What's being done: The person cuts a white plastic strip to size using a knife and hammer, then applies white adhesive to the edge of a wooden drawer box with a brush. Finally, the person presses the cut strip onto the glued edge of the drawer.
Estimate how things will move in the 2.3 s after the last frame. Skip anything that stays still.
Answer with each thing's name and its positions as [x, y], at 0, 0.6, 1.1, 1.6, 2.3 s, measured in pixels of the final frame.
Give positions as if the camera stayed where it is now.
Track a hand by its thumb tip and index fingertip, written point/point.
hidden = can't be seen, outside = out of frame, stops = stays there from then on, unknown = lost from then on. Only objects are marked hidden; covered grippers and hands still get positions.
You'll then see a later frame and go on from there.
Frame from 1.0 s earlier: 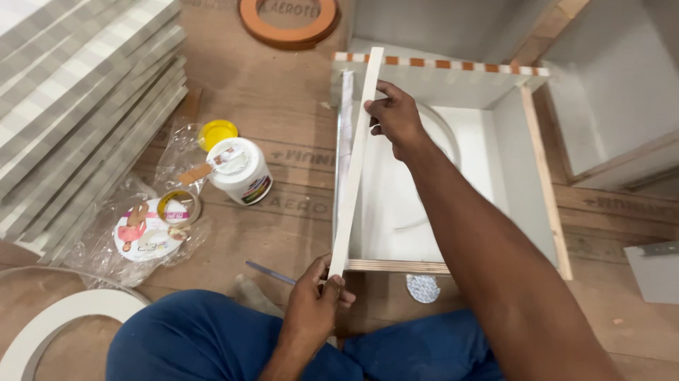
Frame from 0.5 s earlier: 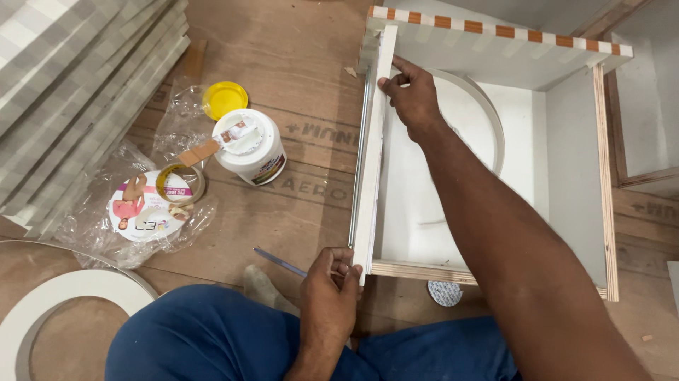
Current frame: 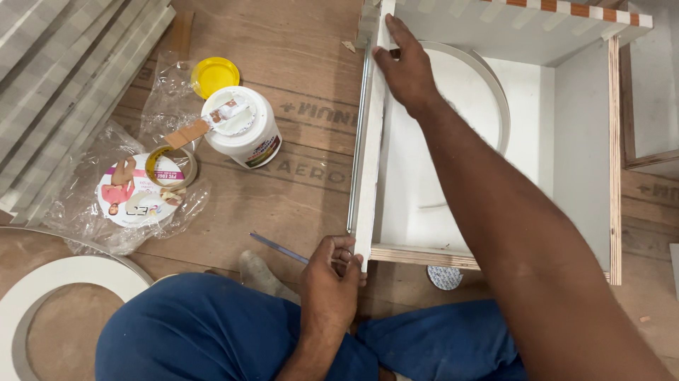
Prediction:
left hand: [359, 257]/[355, 244] [356, 258]/[354, 242] [358, 257]/[352, 243] [357, 257]/[351, 244] [347, 249]/[330, 217]
right hand: [372, 50]/[388, 12] [373, 49]/[390, 9] [374, 41]/[389, 7] [376, 31]/[388, 5] [368, 89]/[378, 53]

